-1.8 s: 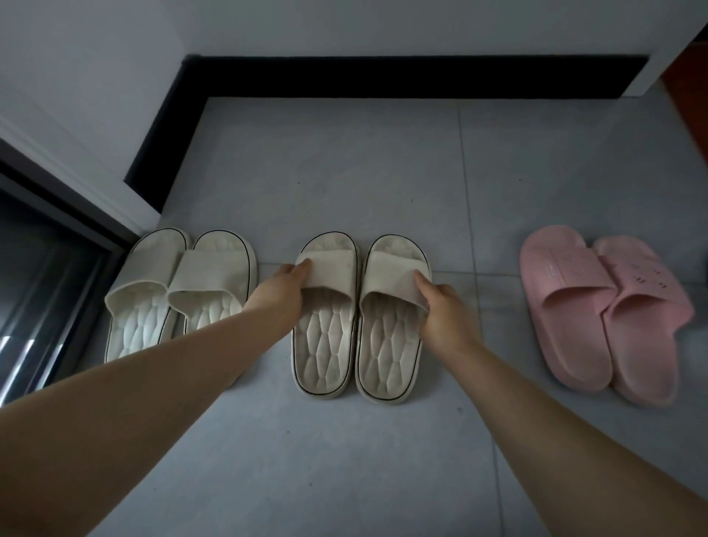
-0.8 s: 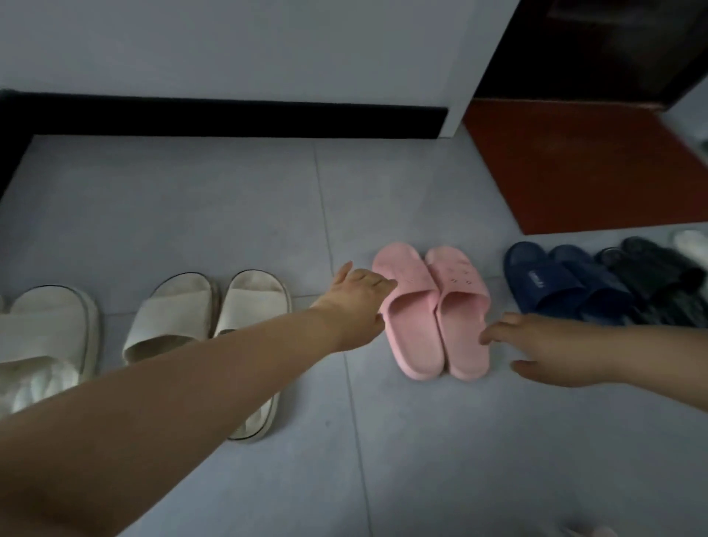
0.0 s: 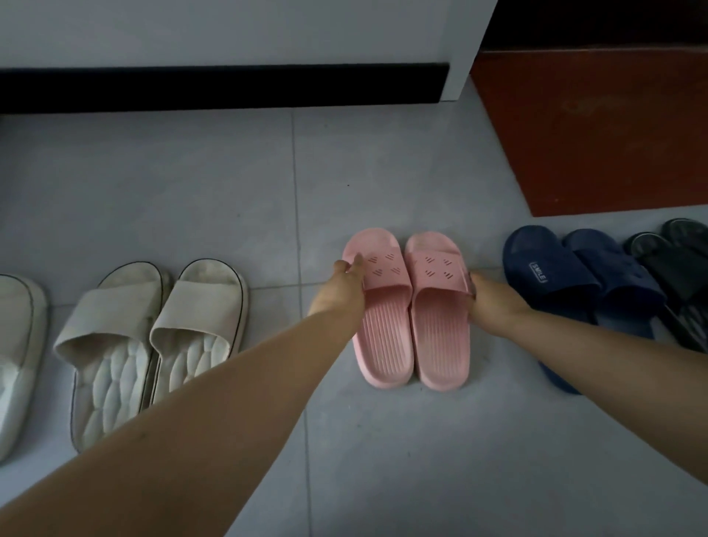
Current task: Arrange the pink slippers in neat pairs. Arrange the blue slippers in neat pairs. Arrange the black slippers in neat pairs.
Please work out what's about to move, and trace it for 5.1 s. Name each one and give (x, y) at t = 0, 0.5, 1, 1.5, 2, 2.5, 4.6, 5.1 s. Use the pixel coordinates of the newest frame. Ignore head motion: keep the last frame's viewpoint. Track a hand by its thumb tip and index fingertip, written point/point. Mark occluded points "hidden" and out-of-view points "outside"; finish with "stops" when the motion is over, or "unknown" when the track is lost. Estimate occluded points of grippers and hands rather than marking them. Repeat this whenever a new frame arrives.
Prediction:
pink slipper: (378, 308) (326, 326) (331, 325) (330, 311) stops
pink slipper: (439, 310) (389, 324) (395, 325) (395, 308) stops
navy blue slipper: (551, 299) (551, 299) (551, 299) (551, 299) (550, 305) (499, 319) (501, 311) (501, 311)
navy blue slipper: (617, 290) (617, 290) (617, 290) (617, 290) (604, 310) (561, 315) (542, 306) (542, 306)
black slipper: (673, 286) (673, 286) (673, 286) (673, 286) (673, 286) (673, 286) (678, 292) (643, 293)
black slipper: (695, 244) (695, 244) (695, 244) (695, 244) (695, 244) (695, 244) (693, 293) (689, 293)
left hand: (361, 280)/(354, 261) (319, 307)/(308, 289) (308, 316)/(311, 278) (464, 340)/(454, 286) (546, 306)/(523, 258) (468, 307)/(465, 272) (639, 310)/(620, 274) (671, 302)/(660, 285)
right hand: (453, 294)/(460, 290) (402, 308)/(407, 300) (422, 331)/(416, 299) (662, 410)/(658, 393) (613, 283)/(599, 250) (584, 299)/(554, 252) outside/(677, 236) outside

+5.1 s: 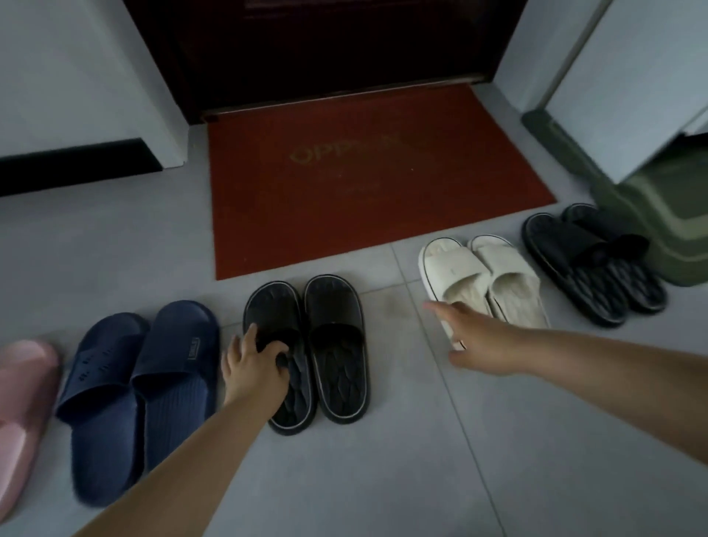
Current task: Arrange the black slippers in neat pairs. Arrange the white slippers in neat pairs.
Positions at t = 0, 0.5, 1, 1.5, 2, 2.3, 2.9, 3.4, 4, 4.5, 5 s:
white slipper: (454, 288) (454, 288) (448, 310) (434, 319) (442, 307) (442, 307) (442, 307) (442, 307) (442, 307) (442, 307) (439, 316)
white slipper: (510, 283) (510, 283) (497, 303) (480, 312) (481, 303) (481, 303) (481, 303) (481, 303) (481, 303) (481, 303) (477, 310)
black slipper: (573, 268) (573, 268) (573, 268) (573, 268) (573, 268) (574, 267) (555, 278) (566, 279) (580, 278) (584, 266) (584, 266)
black slipper: (617, 257) (617, 257) (617, 257) (617, 257) (617, 257) (613, 256) (598, 272) (610, 272) (617, 274) (639, 255) (639, 255)
left hand: (281, 363)/(289, 343) (454, 308)/(439, 272) (438, 299)/(431, 280) (415, 302)/(410, 286) (516, 279)/(502, 250) (584, 279)/(580, 261) (565, 293)/(546, 263) (568, 296)/(555, 265) (568, 293)/(564, 262) (529, 277)/(517, 234) (417, 306)/(414, 268)
right hand: (442, 354)/(422, 299) (548, 312)/(533, 277) (498, 294)/(479, 255) (481, 294)/(461, 260) (605, 267)/(600, 247) (642, 256)/(644, 222) (635, 257)/(613, 239) (644, 258)/(623, 238) (648, 264)/(642, 255) (567, 283)/(555, 244) (490, 293)/(479, 261)

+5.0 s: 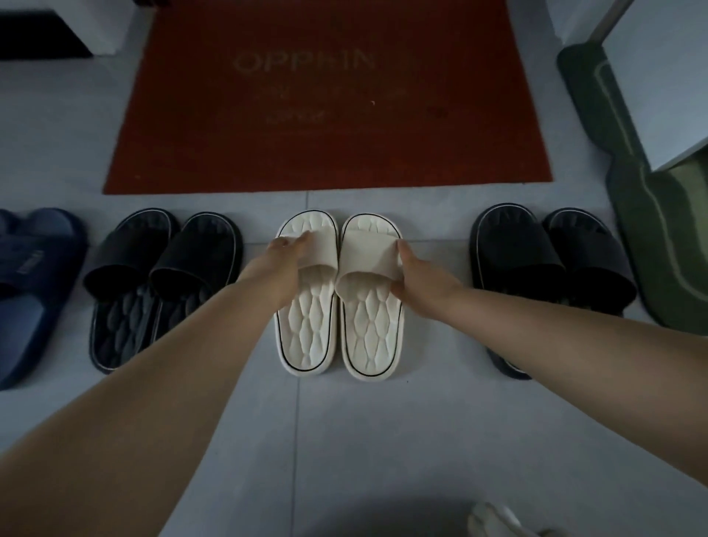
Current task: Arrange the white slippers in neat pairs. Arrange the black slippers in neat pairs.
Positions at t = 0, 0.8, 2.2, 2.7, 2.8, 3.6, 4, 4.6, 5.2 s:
navy blue slipper: (33, 290) (33, 290) (33, 290) (33, 290) (33, 290) (33, 290) (33, 290) (33, 290) outside
black slipper: (127, 288) (127, 288) (127, 288) (127, 288) (127, 288) (127, 288) (133, 293) (168, 286) (168, 286)
black slipper: (195, 277) (195, 277) (195, 277) (195, 277) (195, 277) (195, 277) (209, 297) (208, 297) (80, 236)
white slipper: (306, 292) (332, 286) (333, 287) (338, 283) (343, 280) stops
white slipper: (371, 296) (395, 292) (395, 292) (402, 287) (408, 284) stops
black slipper: (590, 269) (588, 295) (596, 264) (577, 248) (577, 248) (577, 248) (577, 248) (577, 248) hidden
left hand: (292, 274)/(307, 227) (319, 262)/(330, 228) (348, 274)/(352, 227) (314, 259)/(312, 241) (317, 257)/(317, 232) (108, 287)/(94, 241) (106, 289)/(113, 244) (57, 286)/(91, 248) outside
right hand: (390, 280)/(398, 237) (539, 288)/(571, 226) (547, 279)/(576, 277) (429, 277)/(434, 266) (434, 274)/(437, 261) (268, 298)/(267, 276) (225, 289)/(248, 276) (222, 312)/(256, 274) outside/(22, 286)

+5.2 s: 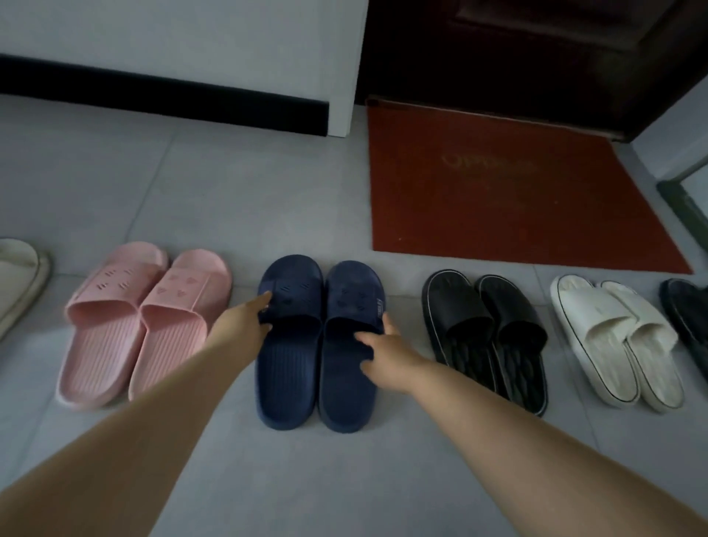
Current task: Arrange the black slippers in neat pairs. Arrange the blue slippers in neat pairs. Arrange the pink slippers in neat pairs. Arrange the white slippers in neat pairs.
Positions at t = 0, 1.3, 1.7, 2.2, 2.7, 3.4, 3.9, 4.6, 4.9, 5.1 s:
white slipper: (16, 282) (16, 282) (16, 282) (16, 282) (1, 321) outside outside outside outside outside
pink slipper: (108, 323) (117, 324) (122, 321) (128, 312) stops
pink slipper: (180, 321) (186, 330) (194, 331) (204, 320) stops
navy blue slipper: (290, 341) (316, 322) stops
navy blue slipper: (352, 345) (371, 329) stops
left hand: (265, 322)/(263, 287) (87, 314)/(104, 286) (81, 308)/(110, 280) outside outside outside outside outside outside outside
right hand: (361, 357)/(354, 327) (176, 349)/(190, 320) (175, 345)/(199, 312) (48, 333)/(53, 314) (14, 306)/(32, 263) outside outside outside outside/(40, 291) (1, 310)/(25, 289)

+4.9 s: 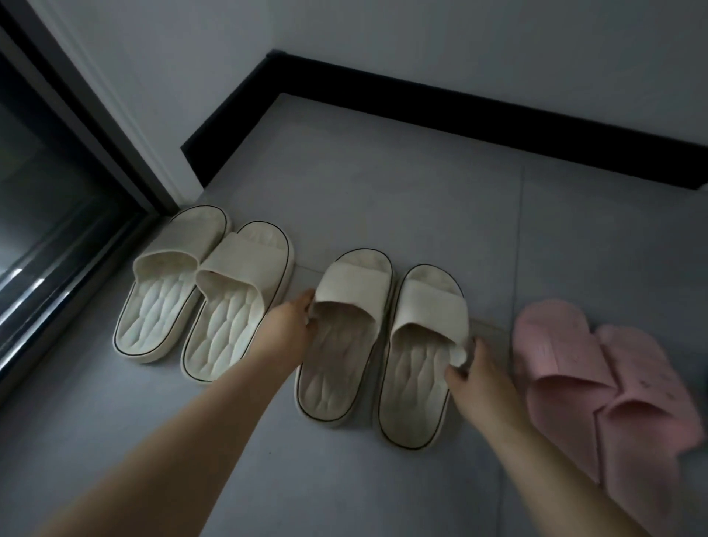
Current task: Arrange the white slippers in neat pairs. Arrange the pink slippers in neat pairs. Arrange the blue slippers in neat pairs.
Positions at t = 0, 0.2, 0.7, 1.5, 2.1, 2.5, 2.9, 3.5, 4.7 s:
white slipper: (343, 335) (348, 331) (344, 301) (344, 301) (344, 301) (344, 301) (344, 301) hidden hidden
white slipper: (423, 354) (419, 352) (418, 341) (418, 341) (418, 341) (418, 341) (418, 341) hidden hidden
pink slipper: (559, 387) (559, 387) (559, 387) (541, 389) (540, 379) (540, 379) (540, 379) (540, 379) hidden
pink slipper: (647, 421) (647, 421) (647, 421) (624, 418) (638, 412) (638, 412) (638, 412) (638, 412) hidden
left hand: (314, 320)/(318, 292) (314, 310)/(324, 293) (502, 360)/(506, 327) (543, 375)/(537, 320) outside outside outside outside outside
right hand: (444, 365)/(468, 337) (455, 357)/(458, 333) (683, 455)/outside (683, 432)/(679, 383) outside outside outside outside outside

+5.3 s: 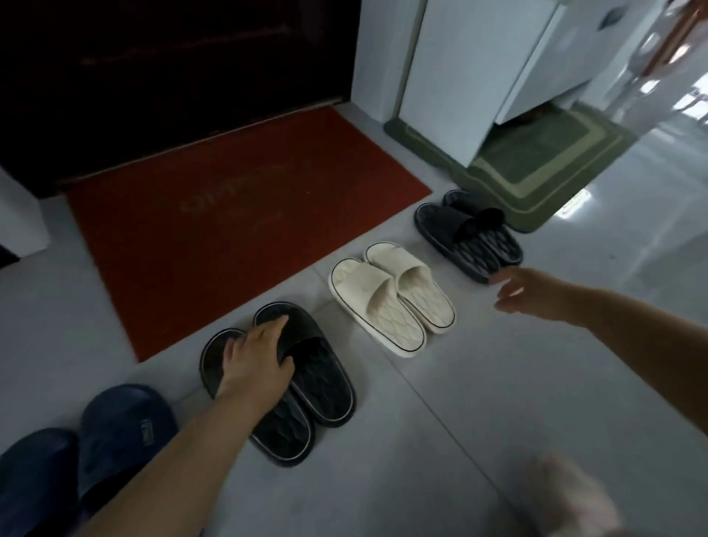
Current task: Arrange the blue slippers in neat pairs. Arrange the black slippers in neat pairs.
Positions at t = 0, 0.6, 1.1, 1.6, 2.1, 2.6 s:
left hand: (291, 351)/(282, 308) (415, 288)/(394, 291) (389, 289)/(379, 298) (399, 293)/(392, 295) (405, 297)/(392, 297) (392, 289)/(389, 293)
right hand: (494, 309)/(489, 287) (483, 240)/(490, 236) (454, 228)/(468, 231) (463, 231)/(471, 235) (464, 232)/(472, 229) (423, 265)/(409, 250)

